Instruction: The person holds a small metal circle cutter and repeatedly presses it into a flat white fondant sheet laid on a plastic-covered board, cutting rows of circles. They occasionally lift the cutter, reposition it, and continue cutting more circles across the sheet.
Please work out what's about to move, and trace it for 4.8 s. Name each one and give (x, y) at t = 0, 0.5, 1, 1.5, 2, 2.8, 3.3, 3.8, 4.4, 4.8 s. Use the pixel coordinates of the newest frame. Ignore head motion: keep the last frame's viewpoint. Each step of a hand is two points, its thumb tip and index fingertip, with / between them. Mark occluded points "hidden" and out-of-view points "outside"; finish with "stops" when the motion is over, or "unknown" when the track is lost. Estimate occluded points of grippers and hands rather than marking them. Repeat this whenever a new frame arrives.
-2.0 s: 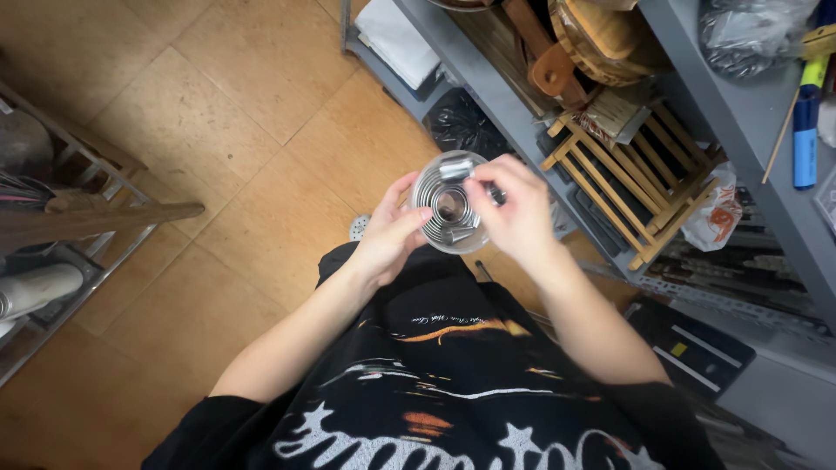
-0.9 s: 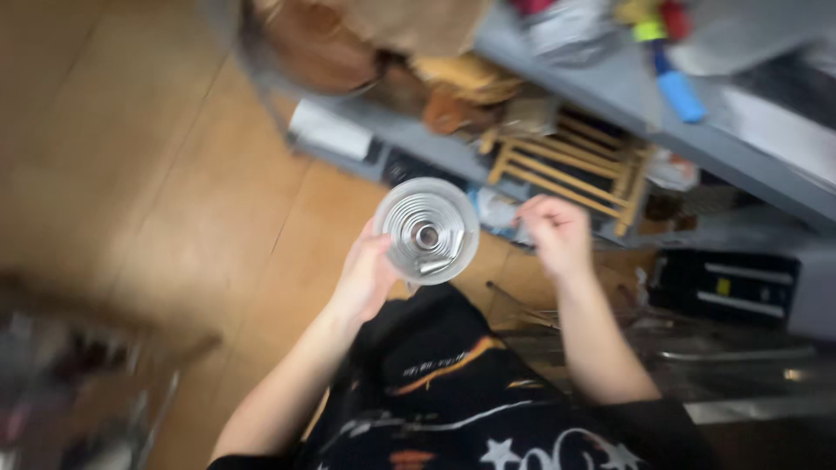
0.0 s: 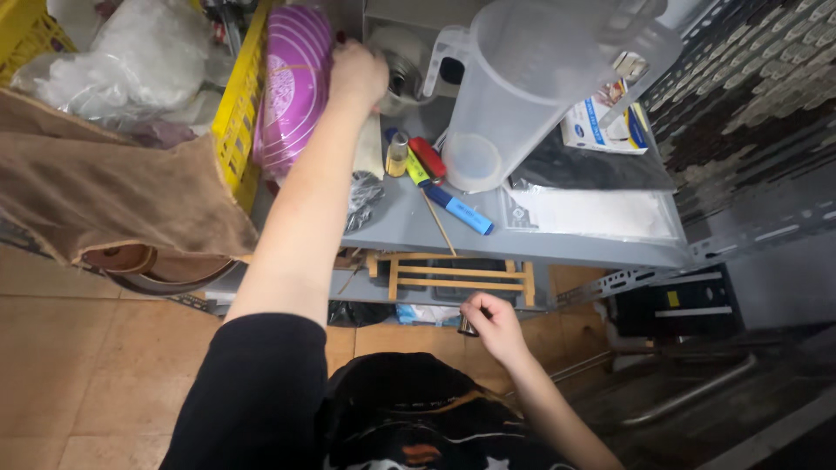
small metal circle cutter: (468, 324) (410, 313) outside outside outside outside outside outside outside outside
left hand: (378, 50)/(370, 56) (316, 117)/(317, 104) outside outside outside outside outside outside outside outside
right hand: (465, 307)/(470, 319) (418, 308)/(422, 308) outside outside outside outside outside outside outside outside

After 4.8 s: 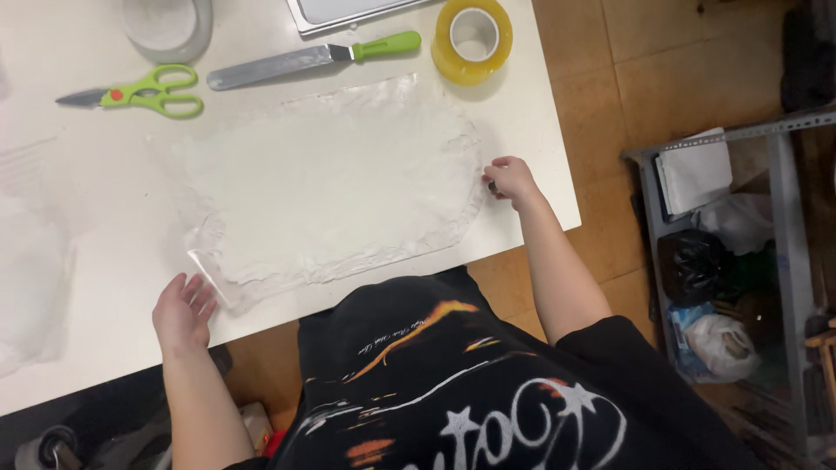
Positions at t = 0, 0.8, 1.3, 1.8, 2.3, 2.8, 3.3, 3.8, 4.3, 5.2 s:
small metal circle cutter: (492, 187) (511, 181) (544, 173) (452, 175) (350, 178) (213, 207) (278, 211) (333, 188) (322, 182) (83, 185)
white fondant sheet on plastic film: (333, 184) (354, 164) (391, 153) (388, 140) stops
white fondant sheet in folded clear plastic: (23, 274) (23, 274) (23, 274) (23, 274) (23, 274) outside (120, 220) (173, 205) (173, 208) (149, 220)
left hand: (179, 275)/(185, 271) (212, 252)/(207, 247) (270, 238)/(265, 234) (259, 220)/(252, 216) (46, 225)/outside (135, 217)/(130, 217) (263, 240)/(261, 234) (64, 265)/(48, 259) (44, 238)/(27, 223) (46, 213)/(43, 204)
right hand: (480, 164)/(484, 161) (495, 157)/(496, 162) (530, 143)/(533, 147) (555, 106)/(556, 110) (335, 143)/(331, 158) (181, 174)/(189, 190) (257, 196)/(262, 202) (308, 176)/(323, 178) (311, 142)/(317, 151) (83, 199)/(80, 172)

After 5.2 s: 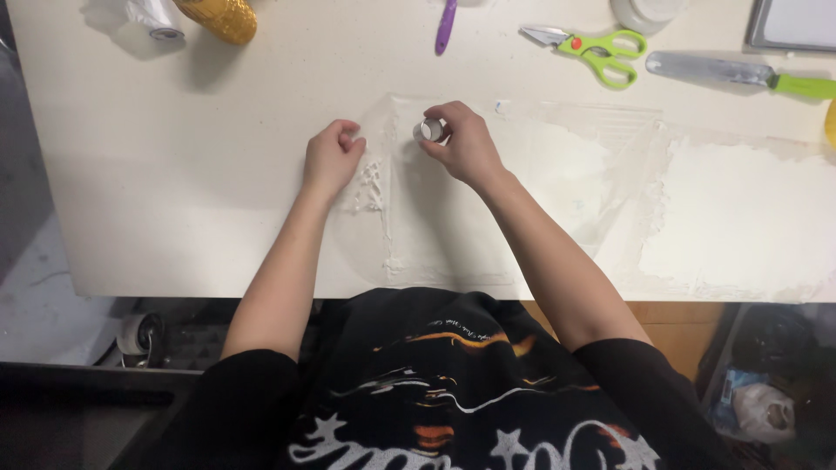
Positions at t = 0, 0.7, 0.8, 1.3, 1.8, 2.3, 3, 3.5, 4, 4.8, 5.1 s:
small metal circle cutter: (428, 131) (412, 125) (413, 126) (414, 125) (417, 123) (435, 125) (443, 124) (440, 118) (430, 116) (457, 116) (453, 115)
left hand: (365, 139)/(358, 127) (365, 152)/(356, 141) (364, 152)/(357, 142) (371, 137)/(358, 142) (374, 133)/(362, 142) (377, 137)/(366, 145) (376, 134)/(364, 142) (374, 128)/(362, 136) (369, 129)/(355, 108) (368, 136)/(376, 122) (367, 136)/(375, 123)
right hand: (425, 144)/(428, 117) (413, 142)/(409, 113) (415, 142)/(409, 115) (417, 142)/(413, 120) (422, 137)/(428, 127) (434, 143)/(434, 116) (447, 139)/(445, 115) (440, 132)/(455, 121) (436, 127)/(441, 120) (456, 132)/(457, 105) (454, 133)/(454, 108)

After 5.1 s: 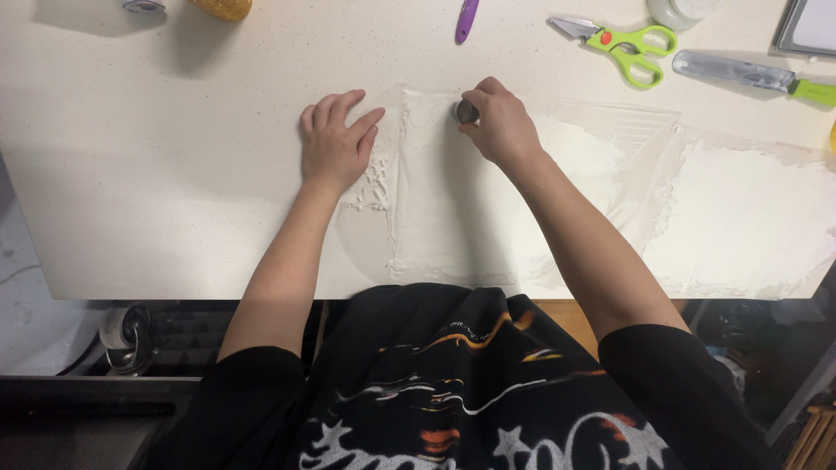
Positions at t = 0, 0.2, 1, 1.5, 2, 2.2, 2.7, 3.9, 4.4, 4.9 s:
small metal circle cutter: (465, 111) (463, 115) (458, 122) (479, 133) (477, 141) (477, 141) (480, 135) (507, 148) (504, 144) (498, 142)
left hand: (372, 130)/(381, 116) (372, 132)/(381, 118) (368, 141)/(375, 126) (364, 150)/(372, 136) (371, 158)/(378, 145) stops
right hand: (464, 130)/(466, 103) (461, 133)/(465, 108) (458, 138)/(462, 122) (475, 150)/(483, 120) (475, 158)/(484, 140) (475, 158)/(485, 142) (481, 152)/(490, 139) (502, 167)/(509, 141) (499, 161)/(508, 136) (500, 157)/(506, 146)

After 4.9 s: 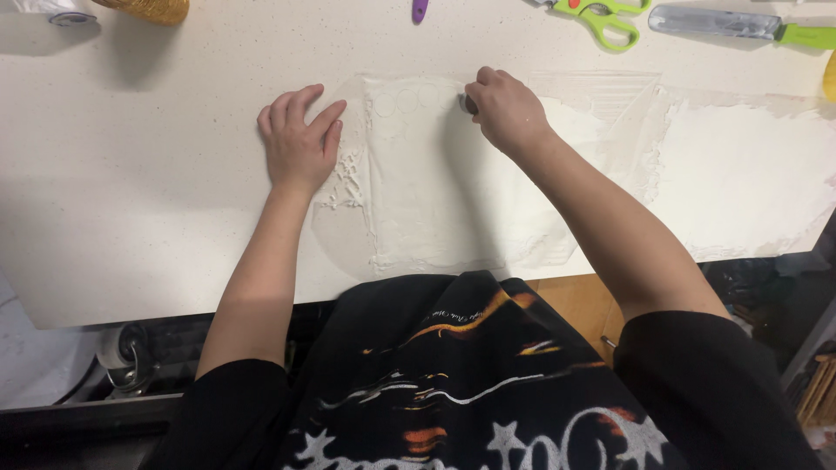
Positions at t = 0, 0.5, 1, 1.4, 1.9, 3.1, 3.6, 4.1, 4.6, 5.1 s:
small metal circle cutter: (470, 102) (500, 110) (489, 112) (486, 113) (479, 108) (508, 119) (502, 115) (552, 113) (523, 120) (519, 115)
left hand: (338, 124)/(342, 109) (332, 127)/(336, 112) (332, 128)/(338, 114) (330, 128)/(336, 114) (327, 126)/(333, 111) (329, 133)/(335, 119) (326, 127)/(332, 112) (319, 130)/(324, 118) (310, 131)/(316, 121) (307, 130)/(314, 119)
right hand: (474, 118)/(480, 105) (494, 132)/(502, 104) (485, 133)/(494, 103) (482, 130)/(494, 110) (480, 128)/(496, 114) (504, 138)/(513, 115) (498, 133)/(516, 120) (537, 122)/(559, 104) (516, 139)/(526, 111) (511, 134)/(524, 104)

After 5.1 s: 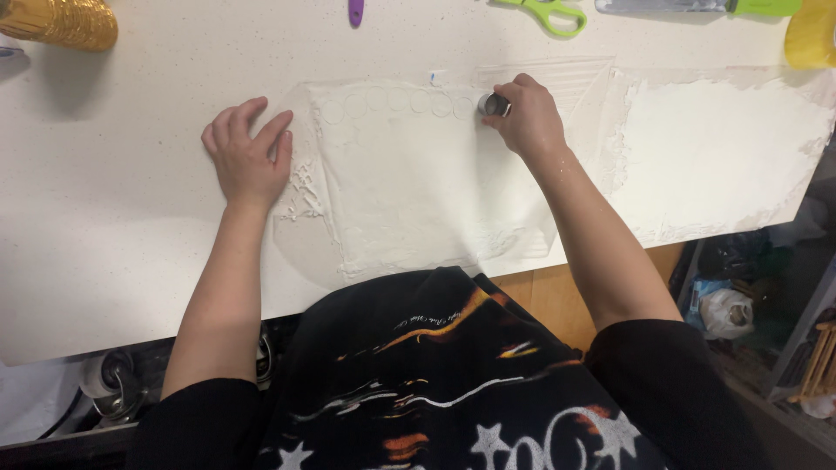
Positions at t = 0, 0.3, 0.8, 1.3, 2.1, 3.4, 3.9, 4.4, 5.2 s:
small metal circle cutter: (492, 104) (491, 102) (490, 98) (521, 106) (505, 101) (545, 100) (512, 111) (504, 107) (522, 108)
left hand: (283, 137)/(288, 125) (284, 134)/(287, 123) (282, 130)/(285, 116) (278, 132)/(282, 121) (275, 130)/(280, 118) (259, 135)/(264, 120) (256, 137)/(261, 123) (251, 134)/(255, 121) (251, 131)/(253, 116)
right hand: (487, 124)/(497, 92) (488, 120)/(499, 101) (491, 115)/(499, 97) (512, 122)/(522, 94) (498, 117)/(508, 91) (529, 108)/(549, 87) (506, 127)/(518, 103) (496, 123)/(509, 97) (514, 124)/(528, 98)

